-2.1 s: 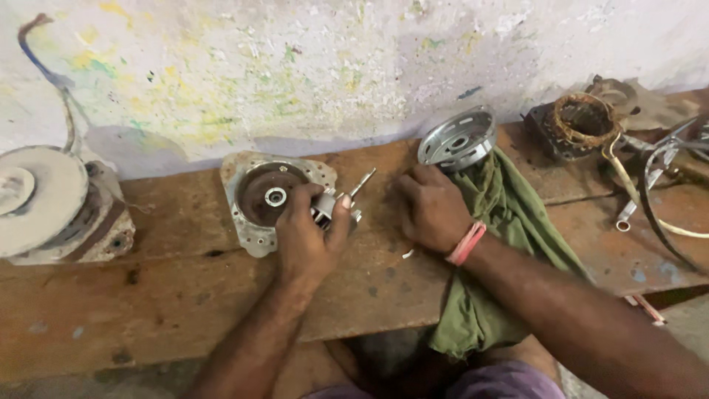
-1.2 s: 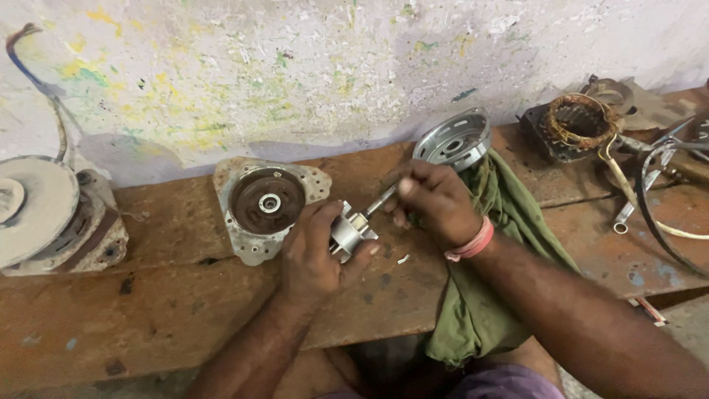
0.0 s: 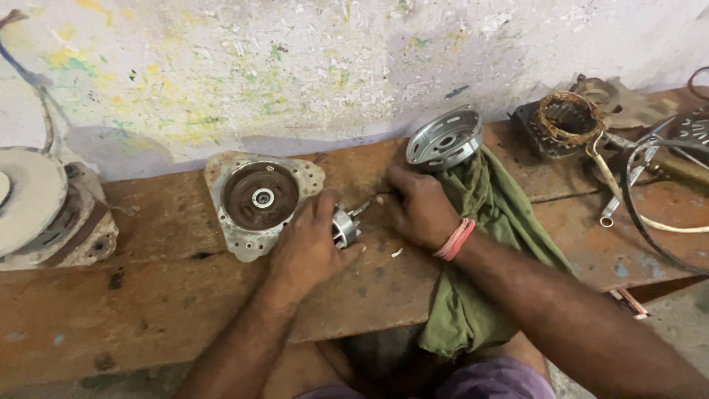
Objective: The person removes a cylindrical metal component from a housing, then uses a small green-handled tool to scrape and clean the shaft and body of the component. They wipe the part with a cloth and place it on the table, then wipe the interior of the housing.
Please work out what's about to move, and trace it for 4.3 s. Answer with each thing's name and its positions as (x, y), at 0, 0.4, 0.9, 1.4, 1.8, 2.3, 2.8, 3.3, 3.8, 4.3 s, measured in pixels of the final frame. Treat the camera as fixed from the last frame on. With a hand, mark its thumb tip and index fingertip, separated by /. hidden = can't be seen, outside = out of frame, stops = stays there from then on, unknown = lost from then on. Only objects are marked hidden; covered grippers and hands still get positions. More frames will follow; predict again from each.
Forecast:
left hand: (363, 247)/(337, 193) (360, 239)/(328, 199) stops
right hand: (383, 200)/(390, 188) (382, 190)/(390, 186) (375, 194)/(372, 189) (376, 193)/(371, 185) (380, 197)/(377, 192) stops

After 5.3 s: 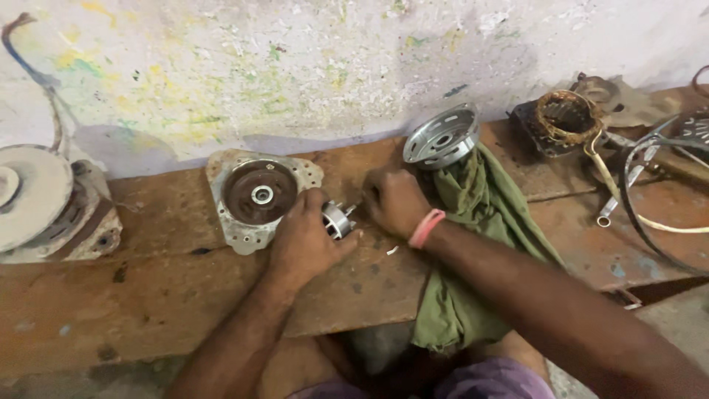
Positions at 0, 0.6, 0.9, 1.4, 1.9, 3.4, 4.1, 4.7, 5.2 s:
cylindrical metal rotor with shaft: (337, 221) (324, 221) (339, 229) (347, 234) (329, 217) (345, 224) (338, 217) (343, 221) (345, 223)
small green-handled scraping tool: hidden (383, 235) (383, 235) (383, 235) (367, 226) hidden (369, 187) hidden hidden
left hand: (355, 236)/(323, 201) (354, 227)/(310, 193) (365, 239)/(325, 201) (370, 243)/(334, 205) (352, 222)/(319, 192) (364, 239)/(338, 205) (363, 232)/(339, 193) (361, 238)/(335, 198) (362, 238)/(337, 200)
right hand: (366, 193)/(367, 191) (392, 173)/(385, 165) (392, 181)/(387, 182) (397, 169)/(400, 190) (368, 246)/(372, 225) (372, 198)/(372, 194) (379, 193)/(379, 181) (367, 205)/(362, 197) (371, 206)/(359, 197)

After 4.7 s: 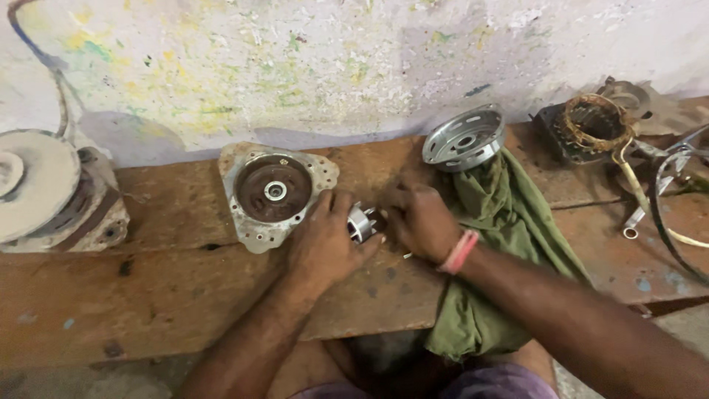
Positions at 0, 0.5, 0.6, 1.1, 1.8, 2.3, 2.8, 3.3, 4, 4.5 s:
left hand: (378, 241)/(352, 198) (379, 241)/(354, 201) (378, 240)/(354, 200) (378, 237)/(352, 196) (371, 250)/(363, 203) (380, 236)/(353, 199) (374, 215)/(341, 200) (379, 234)/(342, 204) (372, 245)/(358, 200) (373, 250)/(365, 199)
right hand: (384, 207)/(380, 199) (388, 208)/(376, 199) (386, 208)/(372, 198) (382, 206)/(372, 193) (383, 203)/(373, 194) (383, 204)/(373, 195) (383, 204)/(373, 195) (402, 187)/(400, 180) (385, 204)/(374, 194) (378, 196)/(375, 190)

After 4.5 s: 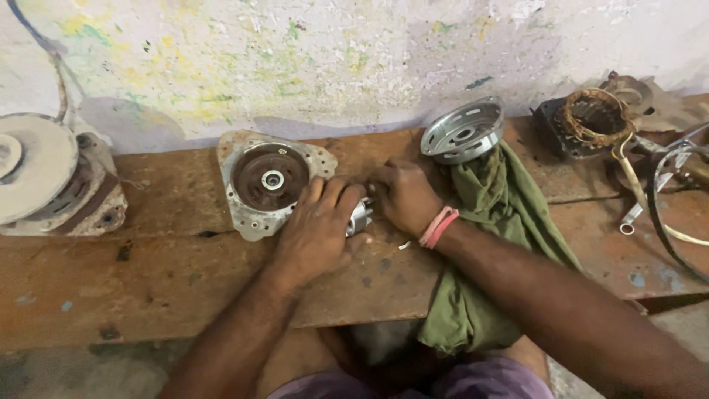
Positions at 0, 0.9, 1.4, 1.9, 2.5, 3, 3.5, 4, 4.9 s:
cylindrical metal rotor with shaft: (359, 215) (353, 211) (357, 209) (357, 207) (358, 213) (355, 211) (353, 211) (353, 213) (348, 204)
left hand: (369, 240)/(361, 188) (365, 236)/(358, 180) (361, 231)/(370, 185) (366, 228)/(355, 180) (359, 232)/(353, 186) (373, 235)/(346, 186) (356, 235)/(358, 182) (364, 231)/(362, 181) (366, 220)/(344, 182)

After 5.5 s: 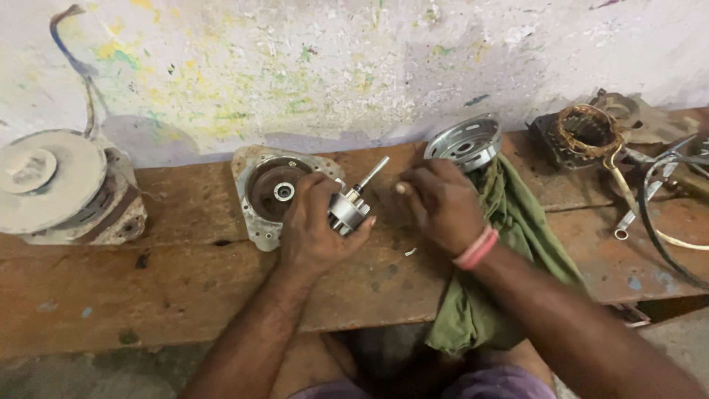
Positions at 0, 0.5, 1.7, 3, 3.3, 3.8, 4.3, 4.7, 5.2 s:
cylindrical metal rotor with shaft: (348, 209) (357, 217) (355, 215) (346, 211) (338, 197) (340, 188) (354, 202) (356, 198) (363, 213)
olive green cloth: (498, 255) (498, 255) (438, 254) (446, 214) (450, 214) (443, 223) (461, 220) (461, 227) (467, 234)
left hand: (369, 218)/(335, 182) (376, 226)/(345, 186) (366, 228)/(348, 183) (363, 229)/(342, 178) (357, 219)/(337, 161) (356, 212)/(348, 157) (368, 230)/(361, 167) (372, 223)/(357, 168) (366, 241)/(379, 186)
right hand: (402, 183)/(405, 175) (494, 265)/(519, 255) (422, 193)/(419, 191) (385, 207)/(387, 187) (382, 214)/(375, 188) (416, 192)/(406, 190) (394, 218)/(382, 198) (395, 218)/(393, 209) (396, 220)/(410, 230)

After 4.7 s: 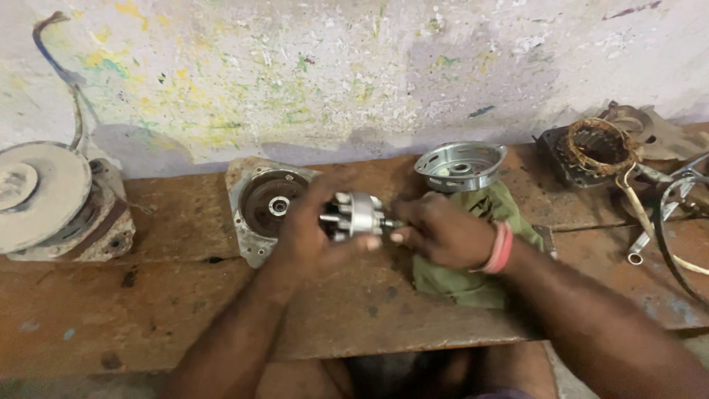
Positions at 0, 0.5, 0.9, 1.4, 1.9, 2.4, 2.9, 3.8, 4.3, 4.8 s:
cylindrical metal rotor with shaft: (358, 216) (365, 231) (351, 215) (352, 217) (354, 215) (359, 219) (359, 217) (348, 212) (364, 225) (348, 212)
left hand: (374, 242)/(360, 184) (368, 259)/(382, 205) (365, 243)/(356, 170) (351, 199)/(350, 182) (354, 202)/(351, 192) (361, 224)/(361, 190) (363, 233)/(365, 187) (350, 199)/(352, 200) (358, 251)/(368, 195) (340, 189)/(347, 203)
right hand: (398, 236)/(397, 226) (399, 238)/(413, 247) (391, 229)/(406, 220) (389, 229)/(398, 215) (388, 232)/(401, 222) (395, 233)/(408, 229) (392, 232)/(410, 233) (383, 224)/(382, 207) (393, 237)/(388, 245) (405, 212)/(401, 190)

